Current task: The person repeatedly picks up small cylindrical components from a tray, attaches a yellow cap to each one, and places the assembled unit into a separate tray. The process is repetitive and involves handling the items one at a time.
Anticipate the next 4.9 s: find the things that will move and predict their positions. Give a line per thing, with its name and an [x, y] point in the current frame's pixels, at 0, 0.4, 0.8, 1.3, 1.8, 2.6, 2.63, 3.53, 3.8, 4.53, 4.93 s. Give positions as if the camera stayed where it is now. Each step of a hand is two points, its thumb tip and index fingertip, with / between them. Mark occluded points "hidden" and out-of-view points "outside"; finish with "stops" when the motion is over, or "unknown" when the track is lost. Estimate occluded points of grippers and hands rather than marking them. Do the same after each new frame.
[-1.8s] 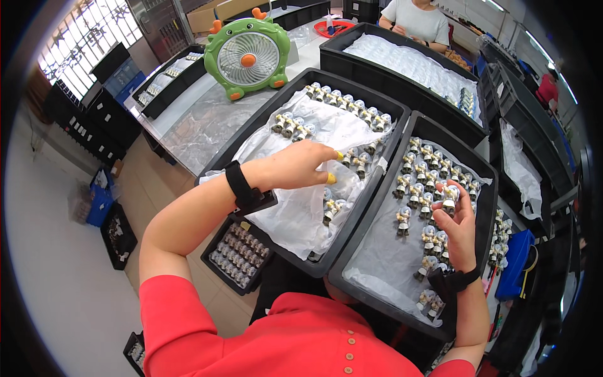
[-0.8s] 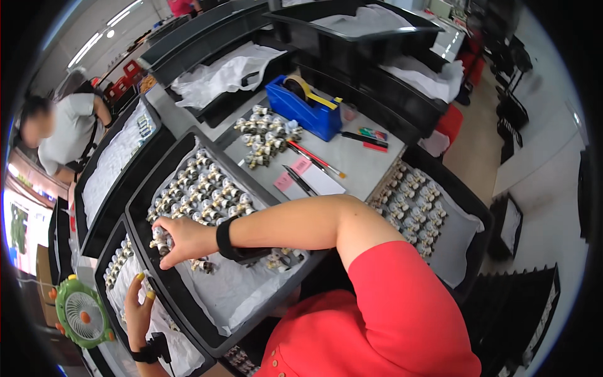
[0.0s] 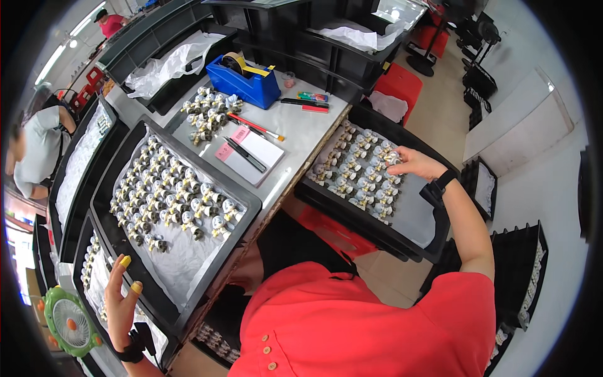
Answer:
small white and gold figurine: [393, 158] [329, 137] [76, 190] [73, 219] [101, 214] [109, 225] [109, 225] [117, 225] [129, 235] [134, 250] [137, 247]
left hand: [137, 288]/[126, 261] [162, 308]/[145, 279] [162, 351]/[139, 323] unknown
right hand: [390, 170]/[384, 157] [342, 165]/[316, 130] [72, 219]/[75, 167] [70, 222]/[70, 210] [98, 220]/[98, 207] [105, 235]/[105, 215] [106, 234]/[105, 214] [131, 248]/[107, 219] [145, 262]/[113, 232] [154, 269]/[118, 246] [154, 271]/[122, 244]

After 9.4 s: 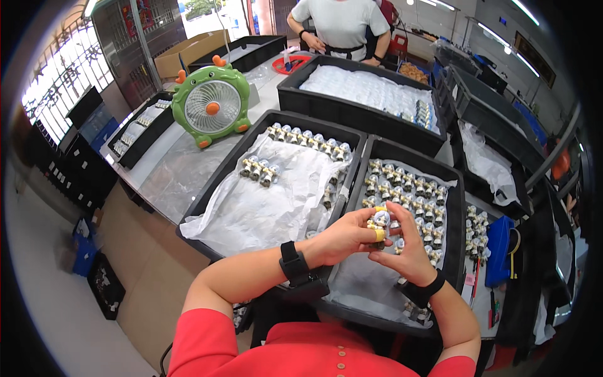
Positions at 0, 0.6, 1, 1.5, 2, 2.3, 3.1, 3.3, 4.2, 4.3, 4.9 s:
small white and gold figurine: [380, 227] [362, 219] [354, 211] [350, 210] [352, 212] [351, 214] [372, 226] [373, 227] [375, 224] [371, 230] [373, 228]
left hand: [383, 234]/[391, 215] [359, 225]/[369, 214] [352, 207]/[362, 202] [347, 206]/[356, 201] [349, 208]/[358, 202] [352, 219]/[361, 210] [370, 230]/[382, 220] [373, 231]/[385, 220] stops
right hand: [372, 257]/[389, 205] [349, 245]/[365, 202] [342, 234]/[361, 193] [340, 234]/[358, 194] [340, 236]/[359, 196] [340, 238]/[358, 198] [365, 248]/[377, 208] [367, 250]/[379, 210] stops

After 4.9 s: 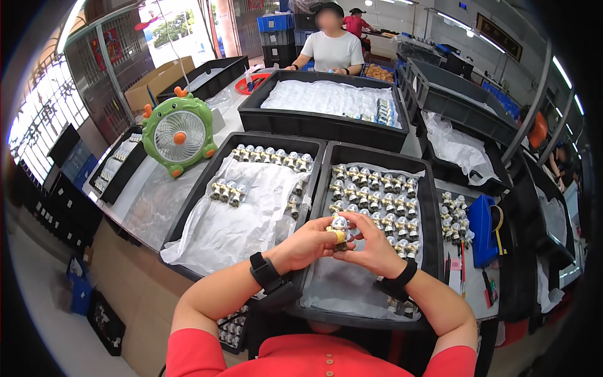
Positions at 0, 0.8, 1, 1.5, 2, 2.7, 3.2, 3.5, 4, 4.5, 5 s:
small white and gold figurine: [339, 231] [341, 231] [343, 230] [349, 220] [344, 225] [345, 226] [341, 228] [348, 221] [358, 217] [362, 219] [369, 211]
left hand: [342, 234]/[351, 224] [343, 235]/[353, 221] [345, 234]/[354, 221] [342, 240]/[339, 197] unknown
right hand: [337, 255]/[342, 214] [338, 255]/[343, 214] [340, 254]/[343, 213] [342, 246]/[351, 201] [340, 249]/[349, 204] [339, 251]/[348, 205] [335, 253]/[343, 207] [340, 246]/[352, 201] [346, 246]/[361, 196] [351, 248]/[363, 196] [358, 239]/[373, 188]

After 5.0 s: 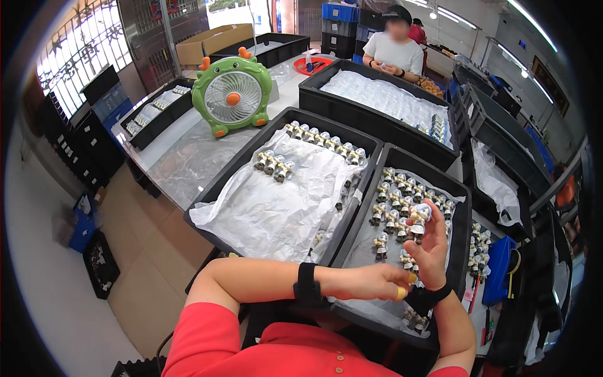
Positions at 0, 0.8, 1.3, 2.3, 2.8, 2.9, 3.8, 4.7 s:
small white and gold figurine: [419, 221] [412, 227] [401, 228] [396, 231] [395, 230] [394, 229] [395, 224] [397, 221]
left hand: [403, 293]/[413, 283] [398, 249]/[405, 245] [387, 214]/[402, 215] [392, 239]/[399, 212] [387, 241]/[396, 209] [387, 241]/[395, 209] [392, 239]/[396, 210] [391, 225]/[393, 207]
right hand: [403, 246]/[426, 200] [397, 250]/[423, 205] [388, 252]/[407, 209] [407, 233]/[405, 215] [406, 232]/[404, 215] [405, 231]/[404, 215] [403, 232]/[403, 212] [392, 241]/[404, 204]

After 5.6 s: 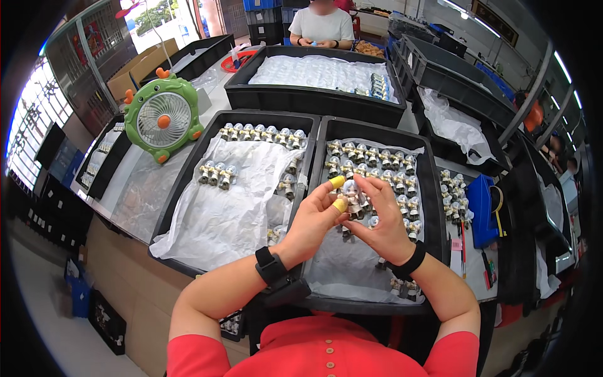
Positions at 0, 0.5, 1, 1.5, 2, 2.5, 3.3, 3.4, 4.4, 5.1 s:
small white and gold figurine: [351, 198] [349, 199] [348, 199] [461, 246] [469, 354] [461, 352] hidden hidden hidden hidden
small white and gold figurine: [385, 253] [385, 253] [385, 253] [385, 253] [385, 253] [385, 253] [385, 253] [385, 253] [363, 240] [349, 199]
left hand: [345, 200]/[346, 183] [339, 198]/[352, 186] [342, 204]/[344, 183] [346, 219]/[354, 194] [333, 207]/[342, 193] [330, 207]/[339, 194] [343, 214]/[349, 205] [335, 202]/[342, 194] unknown
right hand: [351, 222]/[358, 176] [349, 227]/[365, 173] [345, 227]/[360, 179] [451, 257]/[468, 235] [463, 357]/[472, 351] [457, 359]/[466, 352] [505, 301]/[508, 293] [507, 260]/[508, 253] [367, 259]/[366, 226] [350, 224]/[357, 185]

